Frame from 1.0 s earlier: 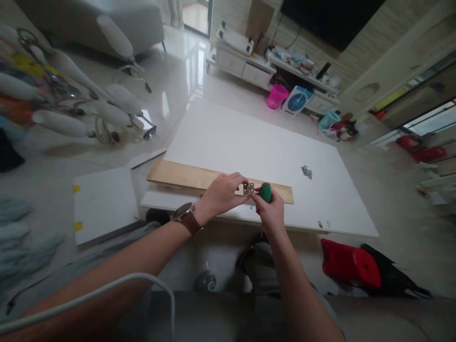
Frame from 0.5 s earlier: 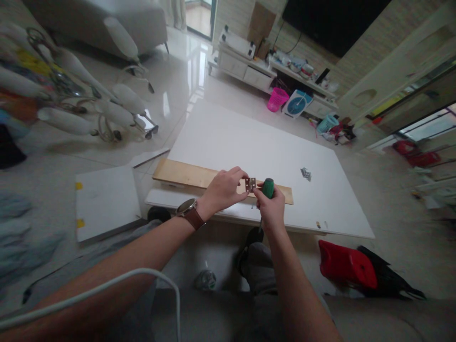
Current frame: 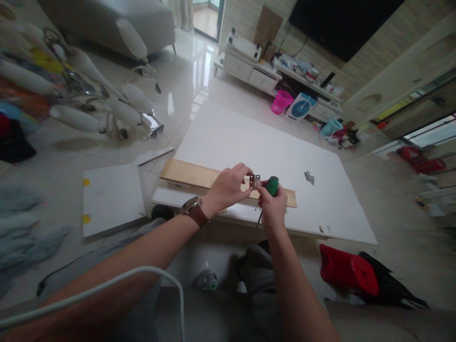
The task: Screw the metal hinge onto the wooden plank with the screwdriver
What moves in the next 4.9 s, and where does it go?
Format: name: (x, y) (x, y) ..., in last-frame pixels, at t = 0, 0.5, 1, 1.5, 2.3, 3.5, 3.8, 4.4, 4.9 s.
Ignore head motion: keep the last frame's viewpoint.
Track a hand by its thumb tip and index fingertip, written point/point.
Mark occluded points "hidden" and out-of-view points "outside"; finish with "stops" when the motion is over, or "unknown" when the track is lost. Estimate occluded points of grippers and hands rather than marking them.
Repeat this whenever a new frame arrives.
green-handled screwdriver: (271, 189) (268, 192) (279, 191) (275, 195) (278, 197) (251, 236) (249, 235) (249, 234) (251, 223)
metal hinge: (254, 181) (252, 182) (243, 178) (240, 179) (233, 181) (231, 182) (229, 185) (220, 175) (215, 175)
small metal screw: hidden hidden hidden hidden (256, 216) (246, 215) (246, 216) (247, 216) (243, 209)
left hand: (250, 188)/(252, 180) (252, 187)/(250, 175) (245, 184)/(246, 174) (241, 181)/(241, 175) (228, 181)/(233, 184) (225, 184)/(232, 186) (223, 182)/(228, 185) (216, 173)/(219, 174) (232, 195)/(244, 195)
right hand: (256, 184)/(261, 184) (253, 187)/(258, 187) (270, 183)/(271, 182) (268, 189)/(270, 186) (273, 190)/(274, 191) (245, 214)/(249, 222) (244, 213)/(250, 221) (246, 211)/(251, 221) (245, 206)/(249, 210)

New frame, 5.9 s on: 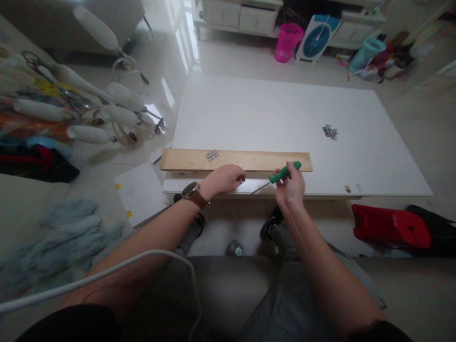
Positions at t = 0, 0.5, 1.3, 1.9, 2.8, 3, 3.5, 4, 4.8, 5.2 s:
green-handled screwdriver: (278, 176) (278, 173) (278, 170) (282, 168) (289, 149) (286, 148) (274, 140) (273, 141) (264, 143) (260, 144)
metal hinge: (212, 155) (212, 155) (212, 155) (221, 160) (235, 167) stops
small metal screw: (245, 181) (242, 181) (245, 178) (240, 176) (246, 159) (247, 162) (241, 165) (241, 167) hidden hidden
left hand: (239, 181)/(242, 184) (236, 182)/(239, 185) (240, 181)/(241, 182) (223, 171)/(221, 164) (226, 172)/(231, 176) (228, 174)/(234, 174) (227, 175)/(231, 175) (226, 171)/(227, 173) stops
right hand: (289, 159)/(289, 166) (297, 157)/(294, 167) (283, 166)/(291, 166) (286, 165)/(294, 165) (297, 143)/(307, 147) (291, 142)/(304, 146) (267, 140)/(288, 126) (265, 141)/(285, 128) (256, 147)/(273, 127) (251, 149)/(267, 127)

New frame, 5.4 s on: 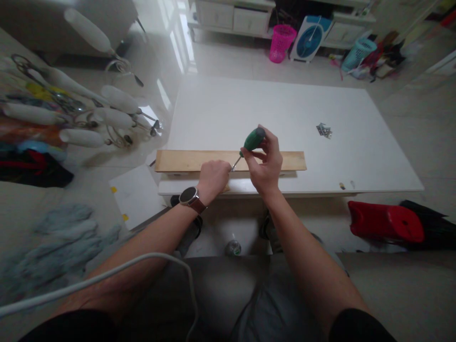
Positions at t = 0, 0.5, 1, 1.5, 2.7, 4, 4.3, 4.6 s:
green-handled screwdriver: (249, 144) (242, 147) (238, 146) (238, 148) (233, 148) stops
right hand: (241, 151)/(254, 127) (238, 155)/(249, 124) (240, 151)/(240, 123) (241, 151)/(239, 126) (241, 149)/(236, 128) (241, 148)/(235, 127) (243, 146)/(231, 124) (243, 143)/(231, 122)

